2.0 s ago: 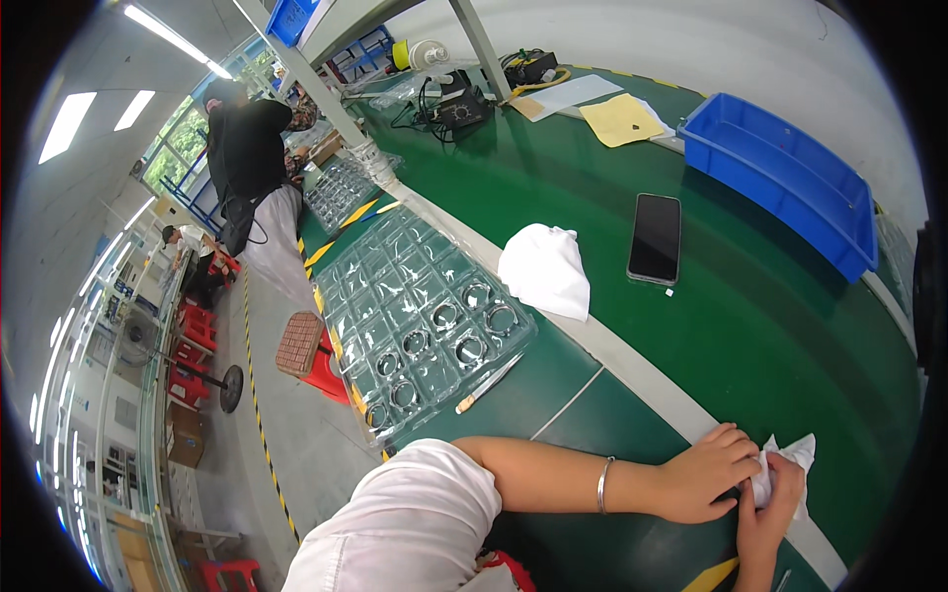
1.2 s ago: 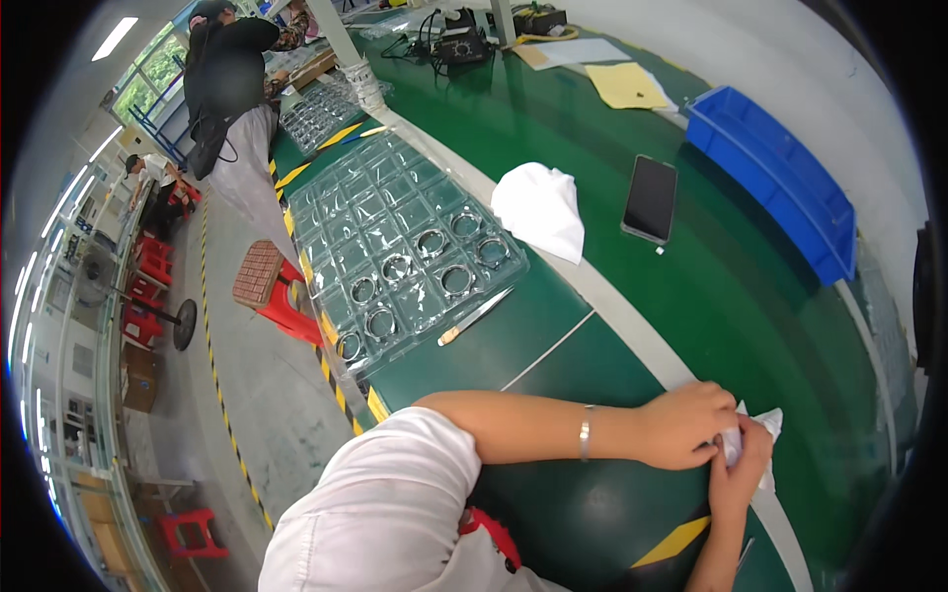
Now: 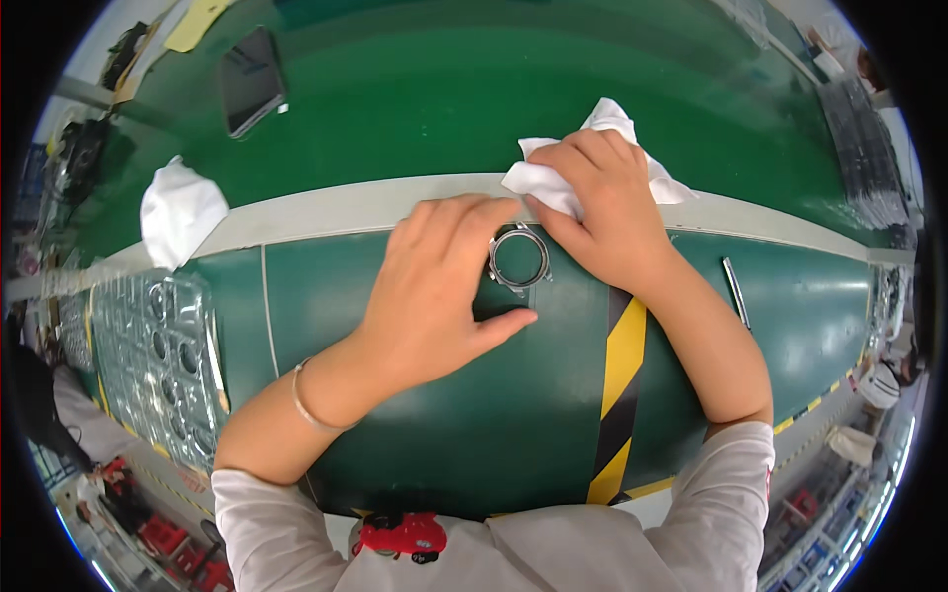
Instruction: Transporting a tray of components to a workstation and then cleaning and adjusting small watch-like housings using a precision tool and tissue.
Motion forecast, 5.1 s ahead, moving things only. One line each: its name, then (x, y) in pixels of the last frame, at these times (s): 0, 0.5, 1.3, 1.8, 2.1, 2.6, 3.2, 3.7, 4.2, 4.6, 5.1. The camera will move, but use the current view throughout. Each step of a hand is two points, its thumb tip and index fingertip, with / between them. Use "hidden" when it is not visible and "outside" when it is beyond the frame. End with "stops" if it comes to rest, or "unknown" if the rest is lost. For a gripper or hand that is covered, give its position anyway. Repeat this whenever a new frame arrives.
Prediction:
slim metal utility knife: (736, 293) (736, 293) (668, 304) (595, 263) (592, 233) (528, 256) (523, 261) (506, 276) (504, 283) (497, 269) (508, 291)
left hand: (512, 312)/(518, 222) (486, 269)/(498, 202) (493, 272)/(498, 201) (481, 268)/(482, 196) (491, 268)/(496, 192) (490, 207)/(484, 135) (452, 193)/(471, 164) (464, 195)/(494, 168) (465, 199)/(489, 188) (458, 175)/(474, 172) (467, 209)/(484, 194)
right hand: (541, 205)/(537, 161) (527, 187)/(531, 145) (636, 253)/(634, 244) (581, 230)/(548, 202) (601, 227)/(560, 175) (601, 231)/(552, 192) (549, 255)/(548, 273) (556, 247)/(540, 267) (567, 239)/(586, 275) (577, 238)/(583, 274) (565, 259)/(583, 287)

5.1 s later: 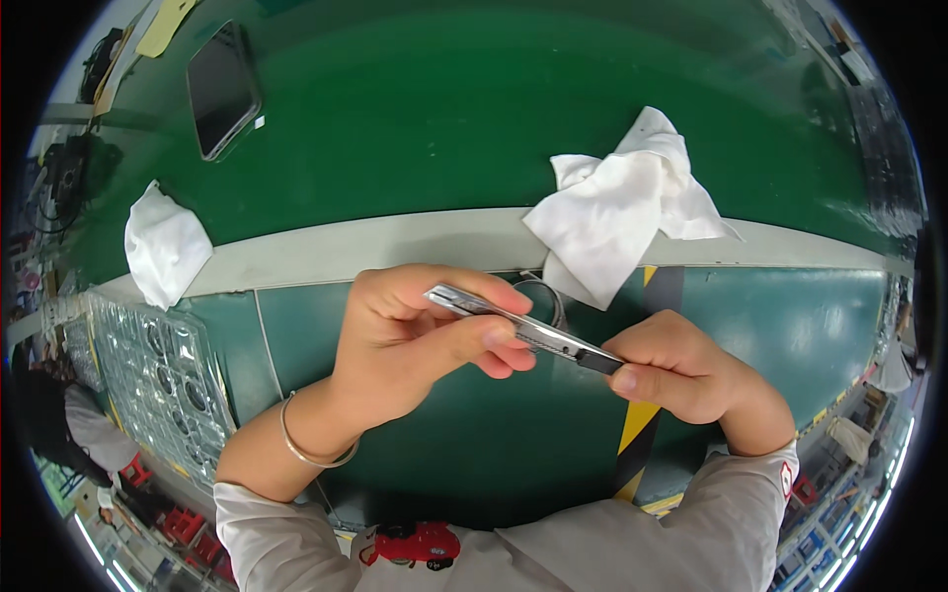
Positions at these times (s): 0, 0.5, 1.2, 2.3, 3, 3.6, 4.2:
silver ring-shaped watch case: (536, 303) (536, 303) (511, 324) (520, 325) stops
slim metal utility knife: (526, 329) (572, 362) (546, 338) (538, 340) stops
left hand: (493, 326)/(516, 298) (516, 400)/(517, 306) (477, 358)/(492, 294) (474, 357)/(493, 296) (485, 345)/(497, 290) stops
right hand: (612, 386)/(623, 396) (605, 371)/(575, 366) (567, 349)/(530, 325) (554, 346)/(511, 326) (540, 341)/(502, 327) (551, 346)/(511, 331) (553, 346)/(509, 322)

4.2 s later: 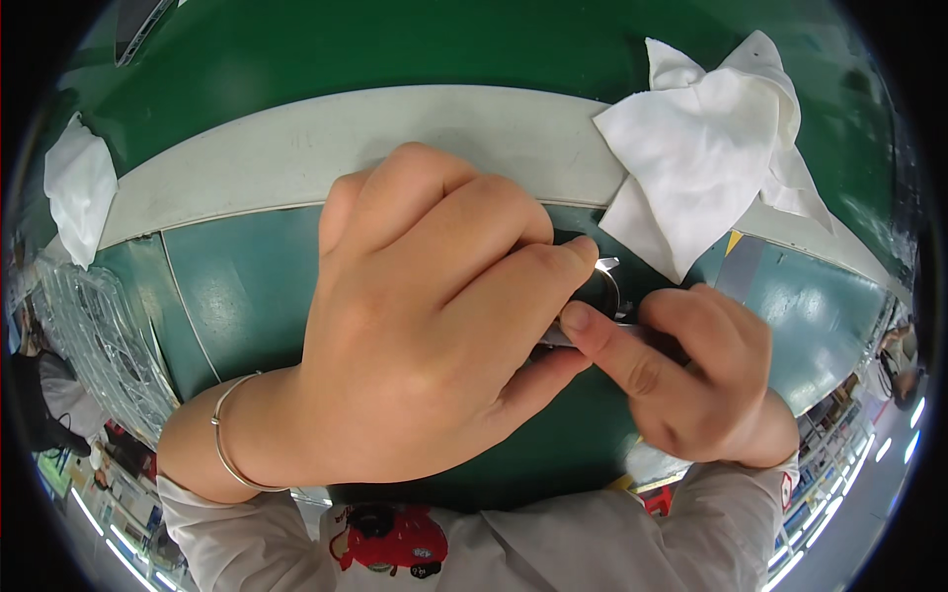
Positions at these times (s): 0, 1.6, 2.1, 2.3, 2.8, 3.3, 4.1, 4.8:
left hand: (525, 344)/(572, 256) (526, 334)/(556, 244) (523, 333)/(555, 249) (519, 331)/(554, 247) (538, 339)/(567, 234) (533, 333)/(594, 225) (534, 342)/(570, 246) (530, 345)/(560, 251)
right hand: (629, 345)/(578, 310) (632, 346)/(573, 307) (611, 336)/(566, 306) (612, 341)/(567, 308) (626, 336)/(580, 302) (634, 328)/(602, 306) (621, 329)/(591, 299) (616, 324)/(583, 301)

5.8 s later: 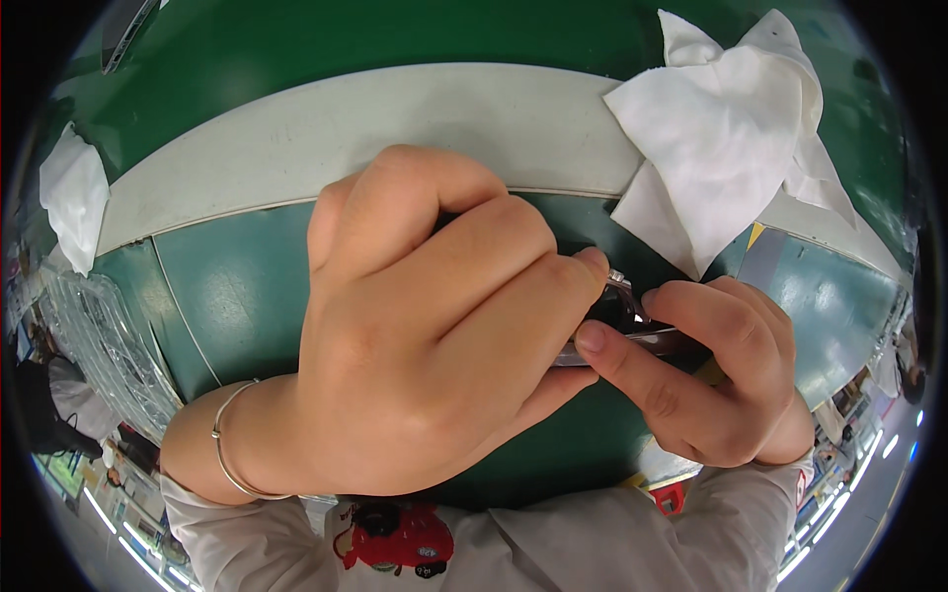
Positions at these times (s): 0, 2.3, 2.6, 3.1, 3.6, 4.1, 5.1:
silver ring-shaped watch case: (604, 308) (610, 303) (605, 308) (591, 324) (548, 403) (593, 352) (633, 313)
slim metal utility knife: (631, 345) (635, 339) (630, 349) (633, 365) (703, 521) (649, 376) (667, 382)
left hand: (541, 350)/(566, 263) (536, 355)/(567, 264) (542, 355)/(568, 265) (547, 357)/(564, 257) (531, 414)/(607, 340) (565, 370)/(670, 263) (586, 352)/(679, 235)
right hand: (628, 339)/(589, 328) (643, 334)/(599, 314) (647, 341)/(598, 322) (649, 365)/(623, 329) (594, 457)/(566, 439) (584, 390)/(588, 378) (662, 402)/(683, 387)

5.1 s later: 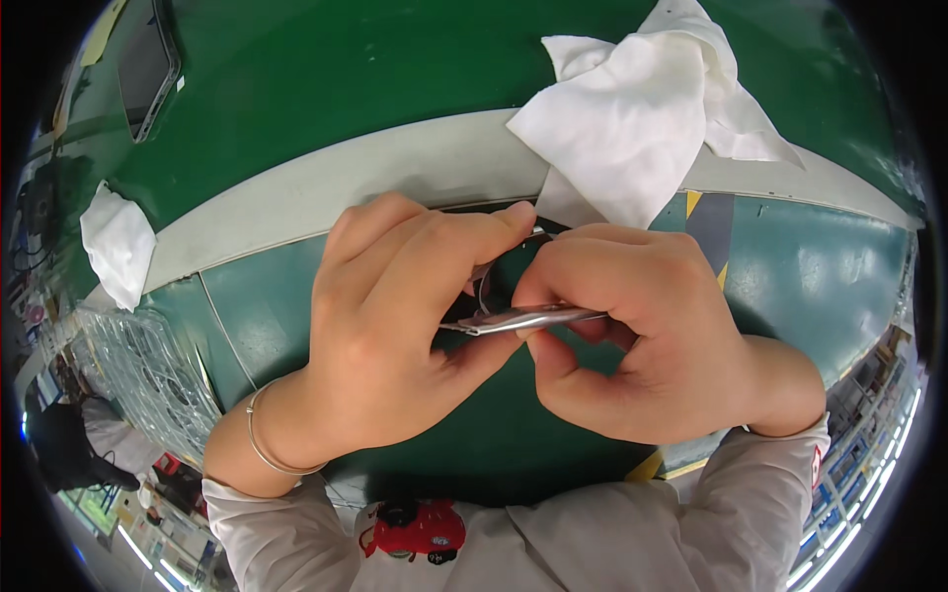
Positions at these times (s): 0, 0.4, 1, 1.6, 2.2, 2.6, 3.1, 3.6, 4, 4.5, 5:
silver ring-shaped watch case: (514, 278) (539, 267) (543, 271) (526, 279) (510, 321) (494, 319) (511, 307) (524, 302) (508, 316) (492, 331) (477, 338)
slim metal utility knife: (533, 318) (574, 295) (641, 277) (657, 255) (546, 371) (537, 365) (562, 333) (598, 297) (614, 343) (660, 403) (574, 399)
left hand: (500, 315)/(518, 219) (523, 315)/(547, 207) (526, 315)/(543, 210) (520, 320)/(514, 223) (488, 363)/(510, 273) (457, 347)/(476, 267) (470, 338)/(493, 254) (491, 335)/(513, 248) (478, 346)/(493, 259) (454, 365)/(467, 287) (456, 378)/(442, 309)
right hand: (543, 338)/(537, 317) (594, 346)/(590, 333) (652, 359)/(643, 354) (654, 370)/(644, 367) (556, 386)/(529, 373) (537, 363)/(508, 339) (558, 343)/(531, 340) (585, 351)/(568, 356) (585, 412)/(571, 422) (574, 520)/(573, 496) (512, 429)/(521, 411)

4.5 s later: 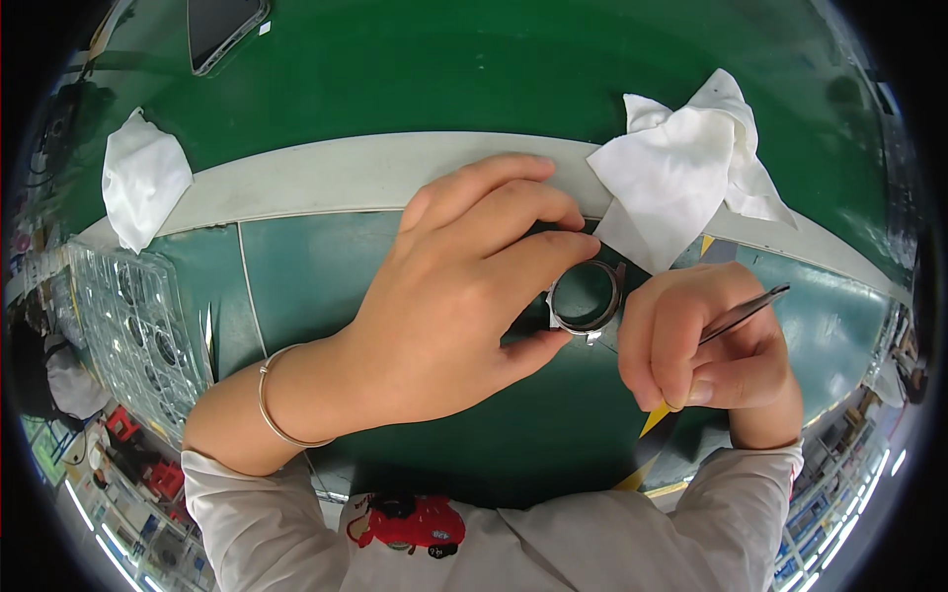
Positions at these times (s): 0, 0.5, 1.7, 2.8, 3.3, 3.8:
silver ring-shaped watch case: (584, 296) (573, 300) (585, 298) (590, 293) (611, 282) (615, 265)
slim metal utility knife: (736, 315) (668, 333) (623, 306) (694, 264) (682, 232) (675, 224)
left hand: (536, 328)/(579, 255) (536, 340)/(559, 268) (556, 325)/(588, 254) (548, 324)/(596, 253) (583, 303)/(618, 256) (578, 293)/(605, 258)
right hand: (688, 410)/(675, 402) (615, 364)/(626, 346) (626, 323)/(611, 307) (646, 312)/(633, 293) (634, 289)/(645, 258) (634, 284)/(640, 243)

